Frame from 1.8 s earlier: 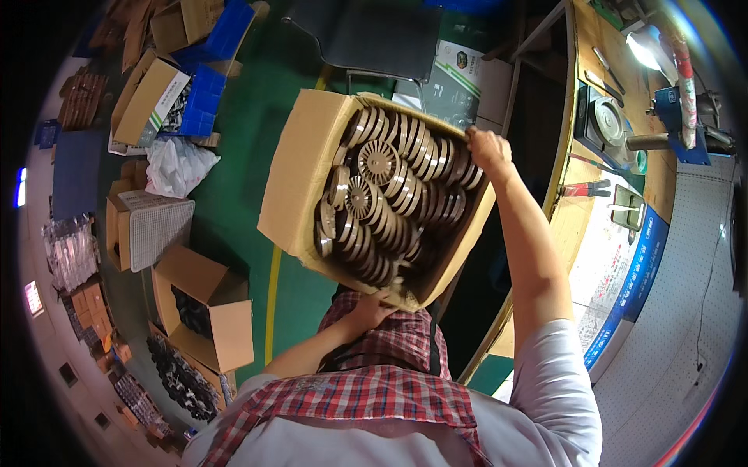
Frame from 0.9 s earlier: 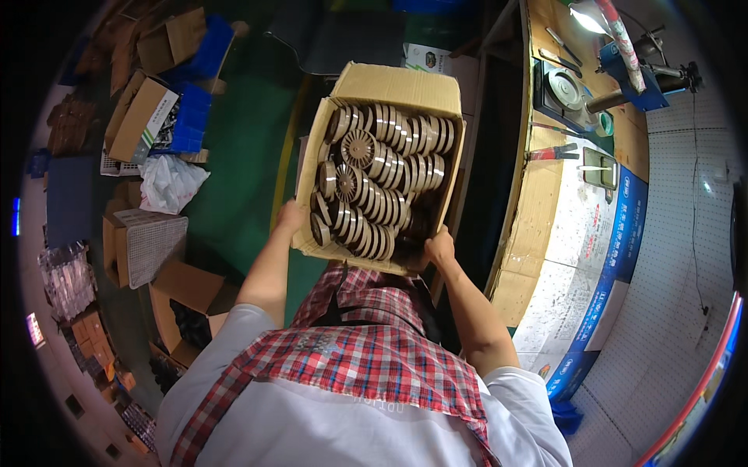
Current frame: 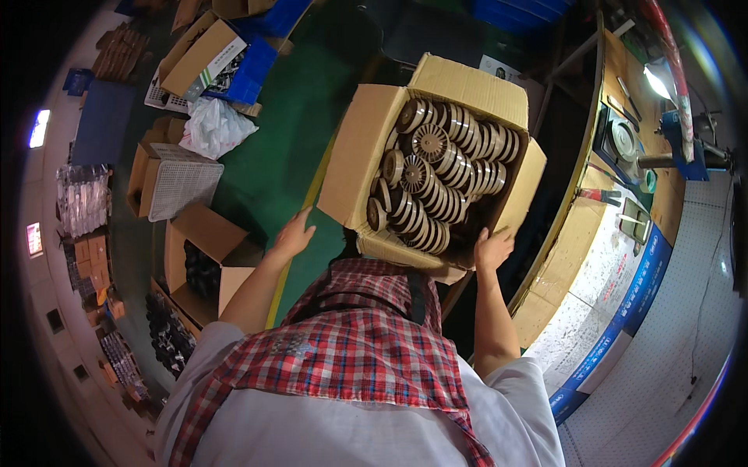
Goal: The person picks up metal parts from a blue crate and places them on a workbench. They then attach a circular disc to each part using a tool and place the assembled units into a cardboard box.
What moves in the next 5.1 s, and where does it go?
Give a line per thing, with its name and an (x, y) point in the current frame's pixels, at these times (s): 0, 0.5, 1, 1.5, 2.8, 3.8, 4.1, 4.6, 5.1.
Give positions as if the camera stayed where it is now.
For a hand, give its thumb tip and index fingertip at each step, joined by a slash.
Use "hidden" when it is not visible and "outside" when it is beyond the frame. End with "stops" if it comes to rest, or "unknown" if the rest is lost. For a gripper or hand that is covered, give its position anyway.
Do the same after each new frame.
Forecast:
cardboard box of discs: (442, 173) (453, 175) (449, 177) (457, 181) (437, 202) stops
left hand: (313, 227)/(307, 205) (247, 277)/(247, 269) (213, 232)/(215, 224) (208, 146)/(211, 143) outside outside outside (524, 12)/(521, 14) (464, 42)/(461, 44)
right hand: (485, 230)/(509, 226) (376, 181)/(398, 165) (401, 166)/(420, 166) (442, 94)/(458, 98) (386, 14)/(398, 11) outside/(458, 0) outside/(505, 15) (520, 50)/(515, 63) (510, 72)/(525, 91)

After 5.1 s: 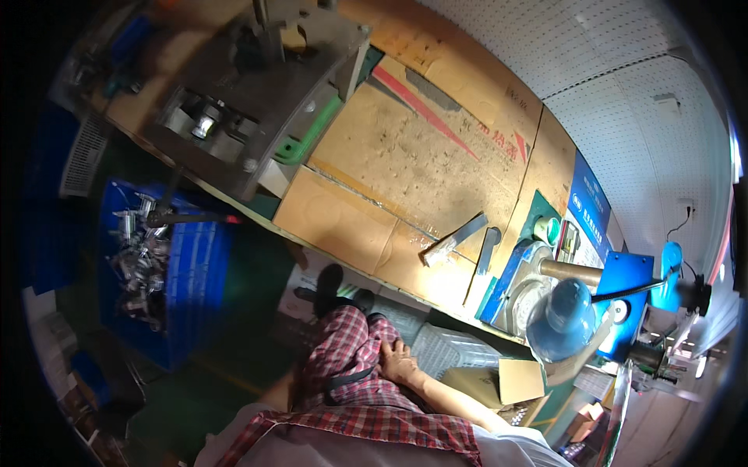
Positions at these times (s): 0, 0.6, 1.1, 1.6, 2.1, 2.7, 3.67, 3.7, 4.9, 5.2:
round finned disc: hidden hidden hidden hidden hidden (501, 445) (529, 324) (526, 323) (520, 324) (520, 324)
metal pump housing: hidden hidden hidden hidden hidden hidden hidden hidden (148, 284) (139, 325)
left hand: (297, 369)/(294, 366) (294, 356)/(290, 352) (275, 314)/(273, 310) (264, 309)/(264, 307) (315, 287)/(312, 266) (342, 290)/(351, 280) (323, 290)/(333, 282) (315, 287)/(324, 279) (147, 274)/(134, 279) (131, 328)/(120, 331)
right hand: (374, 367)/(385, 338) (376, 352)/(390, 321) (366, 311)/(387, 291) (404, 331)/(417, 322) (392, 322)/(417, 315) (504, 436)/(513, 437) (515, 310)/(526, 297) (515, 312)/(526, 300) (306, 305)/(304, 301) (300, 304)/(296, 300)

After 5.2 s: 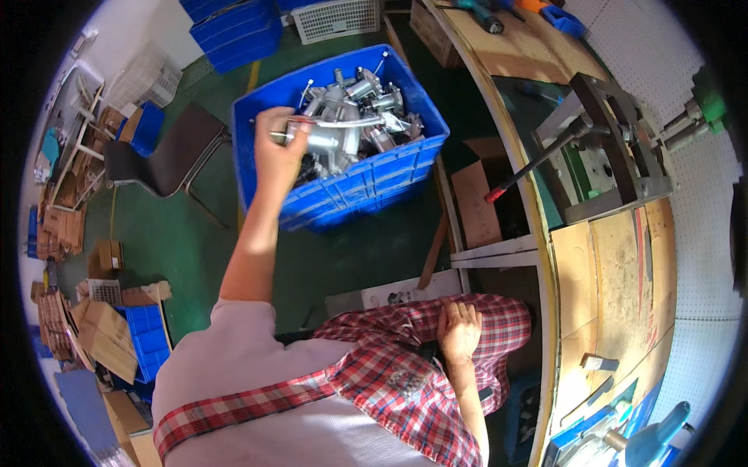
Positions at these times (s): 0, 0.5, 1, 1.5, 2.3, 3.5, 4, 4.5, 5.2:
blue crate of metal parts: (339, 134) (339, 134) (339, 134) (342, 131) (325, 138) (309, 165) (367, 177) stops
metal pump housing: (318, 135) (480, 335) (609, 306) (628, 302) stops
metal pump housing: hidden hidden hidden hidden hidden hidden (373, 131) (368, 131) (562, 247)
left hand: (308, 125)/(291, 111) (470, 346)/(497, 324) (429, 173)/(432, 140) (388, 160)/(381, 144) (423, 185)/(428, 175) (398, 224)/(397, 217) (418, 306)/(420, 298) (365, 148)/(368, 129) (522, 266)/(553, 211)
right hand: (446, 309)/(447, 303) (493, 339)/(486, 330) (618, 327)/(616, 318) (629, 318)/(625, 328) (537, 323)/(568, 284) (536, 314)/(566, 278) (546, 310)/(574, 276) (545, 314)/(574, 279) (540, 304)/(566, 281)

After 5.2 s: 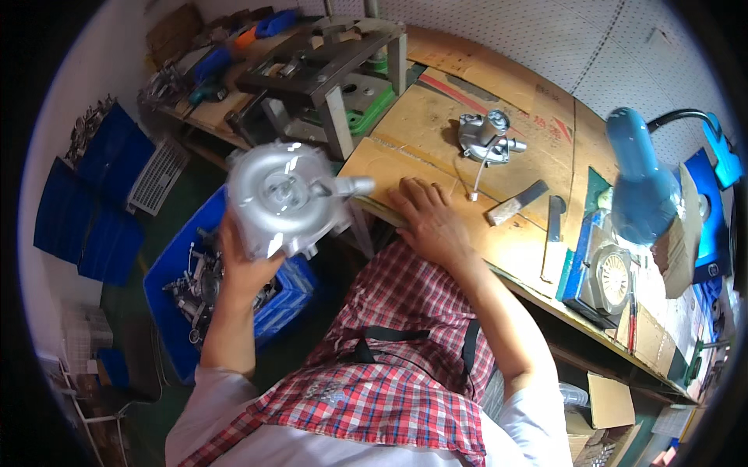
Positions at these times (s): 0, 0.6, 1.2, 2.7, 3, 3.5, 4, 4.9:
metal pump housing: (284, 198) (441, 82) (426, 81) stops
metal pump housing: hidden hidden (221, 298) (205, 243) (444, 112) (516, 108) (509, 116) (509, 116)
metal pump housing: hidden hidden hidden hidden hidden hidden (200, 281) (217, 250)
left hand: (302, 234)/(267, 186) (448, 99)/(413, 68) (228, 285)/(216, 276) (213, 278)/(208, 242) (430, 159)/(424, 97) (517, 118)/(515, 81) (208, 268)/(201, 262) (236, 259)/(219, 247)
right hand: (402, 228)/(396, 192) (398, 228)/(391, 192) (415, 227)/(396, 188) (403, 226)/(394, 192) (399, 223)/(390, 193) (382, 230)/(372, 196) (394, 223)/(379, 187) (407, 228)/(398, 193)

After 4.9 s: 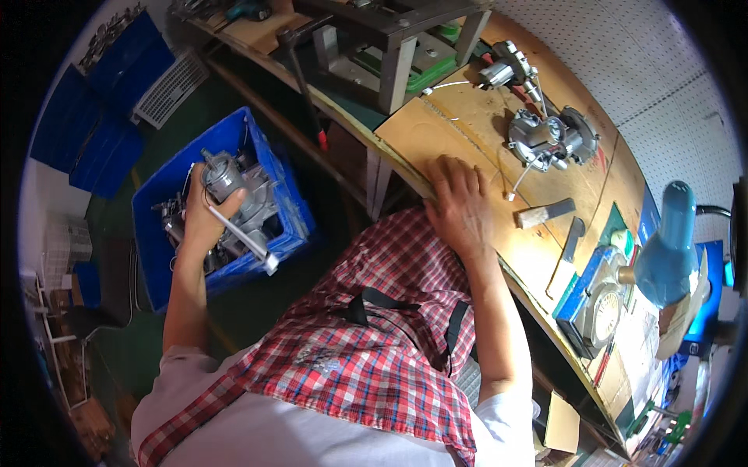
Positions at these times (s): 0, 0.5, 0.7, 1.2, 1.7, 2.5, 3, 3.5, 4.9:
metal pump housing: (224, 181) (480, 97) (452, 100) (452, 100) (452, 100) (452, 100) (452, 100) (452, 100) hidden
metal pump housing: hidden (229, 217) (229, 217) (246, 221) (199, 196) (508, 147) stops
metal pump housing: hidden hidden hidden hidden hidden hidden (200, 221) (205, 202) (446, 112)
left hand: (241, 192)/(224, 175) (490, 107)/(464, 55) (433, 125)/(417, 76) (242, 217)/(227, 218) (196, 198)/(181, 193) (511, 143)/(512, 95) (203, 207)/(190, 209) (192, 203)/(184, 203) (189, 237)/(179, 232)
right hand: (432, 201)/(436, 163) (441, 207)/(433, 175) (445, 212)/(443, 178) (453, 213)/(449, 174) (450, 215)/(447, 176) (437, 210)/(437, 177) (451, 213)/(450, 174) (451, 219)/(451, 181) (447, 167)/(442, 139)

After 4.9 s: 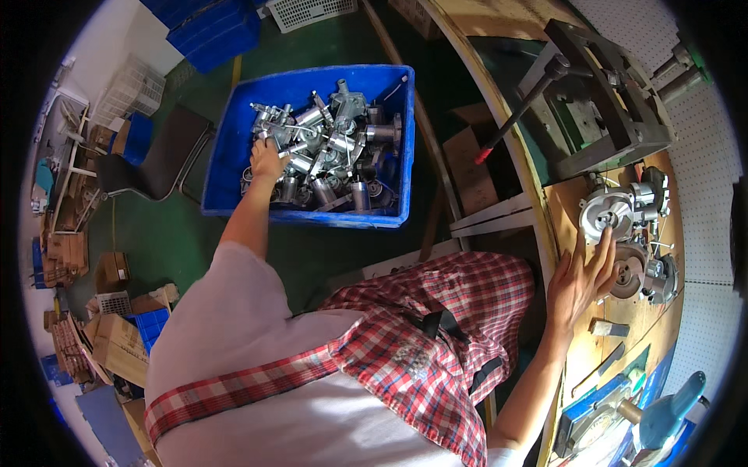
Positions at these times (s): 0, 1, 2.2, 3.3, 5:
metal pump housing: (269, 161) (591, 332) (641, 330) stops
metal pump housing: hidden hidden (283, 170) (259, 177) (651, 231)
left hand: (279, 151)/(272, 141) (568, 299)/(587, 308) (313, 157)/(305, 142) (256, 172)/(245, 159) (284, 125)/(277, 109)
right hand: (574, 252)/(586, 229) (528, 333)/(541, 327) (471, 323)/(474, 315) (466, 308)/(467, 299) (456, 304)/(459, 298)

